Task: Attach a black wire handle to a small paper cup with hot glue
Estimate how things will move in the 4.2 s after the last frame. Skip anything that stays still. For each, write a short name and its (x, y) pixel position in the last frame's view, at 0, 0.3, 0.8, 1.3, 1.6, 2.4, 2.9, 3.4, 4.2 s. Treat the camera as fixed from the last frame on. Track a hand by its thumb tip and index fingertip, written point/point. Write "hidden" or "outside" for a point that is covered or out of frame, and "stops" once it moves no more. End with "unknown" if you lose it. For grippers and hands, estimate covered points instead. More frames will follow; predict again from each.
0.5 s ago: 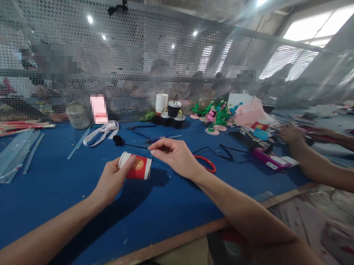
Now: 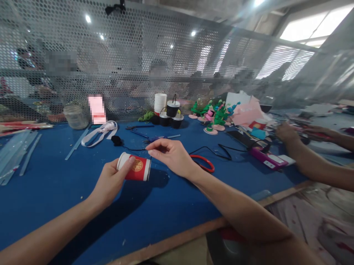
red and white paper cup: (135, 168) (135, 168) (134, 167) (134, 167) (134, 166) (134, 166) (128, 162) (128, 162) (131, 168)
black wire: (142, 150) (141, 151) (142, 153) (142, 154) (142, 153) (143, 153) (140, 155) (140, 155) (140, 162)
left hand: (138, 160)/(138, 164) (137, 161)/(138, 163) (136, 161)/(138, 162) (134, 159)/(137, 162) (134, 160)/(136, 163) (132, 155)/(135, 158) (128, 151)/(131, 154) (127, 152)/(131, 155) (135, 157)/(140, 162)
right hand: (149, 151)/(146, 150) (149, 152)/(146, 150) (149, 154)/(145, 152) (148, 154)/(144, 153) (148, 155)/(145, 153) (148, 153)/(144, 151) (145, 159)/(142, 161) (145, 160)/(143, 164) (145, 158)/(148, 163)

